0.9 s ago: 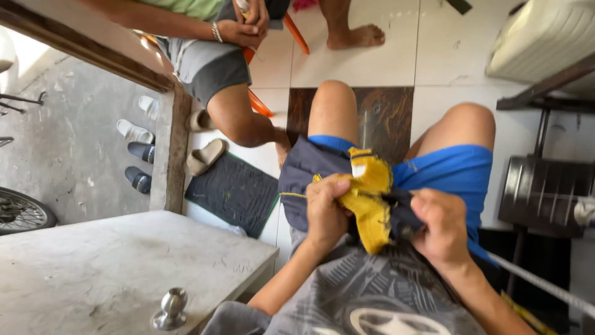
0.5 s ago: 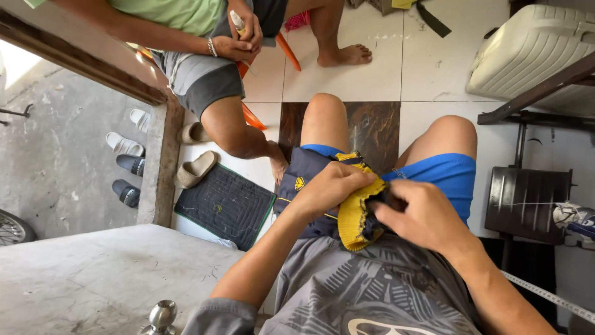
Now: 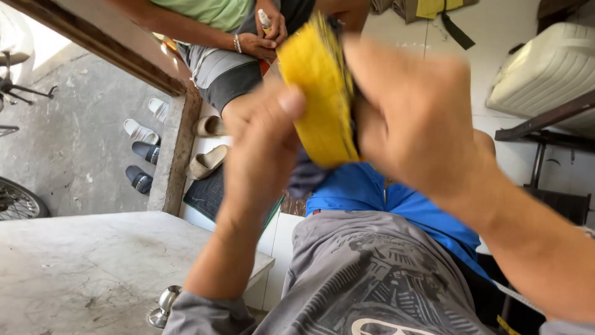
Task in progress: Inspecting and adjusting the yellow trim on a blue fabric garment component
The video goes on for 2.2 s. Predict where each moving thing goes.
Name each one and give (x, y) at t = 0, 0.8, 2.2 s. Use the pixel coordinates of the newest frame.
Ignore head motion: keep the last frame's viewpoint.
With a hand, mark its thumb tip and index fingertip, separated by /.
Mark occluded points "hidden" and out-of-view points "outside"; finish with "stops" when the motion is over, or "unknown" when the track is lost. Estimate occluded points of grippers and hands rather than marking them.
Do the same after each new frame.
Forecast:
navy garment with yellow ribbed trim: (321, 107) (342, 144) (351, 149)
left hand: (300, 106)/(323, 107) (368, 187)/(363, 200) (395, 163)/(386, 184)
right hand: (343, 87)/(327, 53) (403, 174)/(401, 173) (406, 164)/(406, 164)

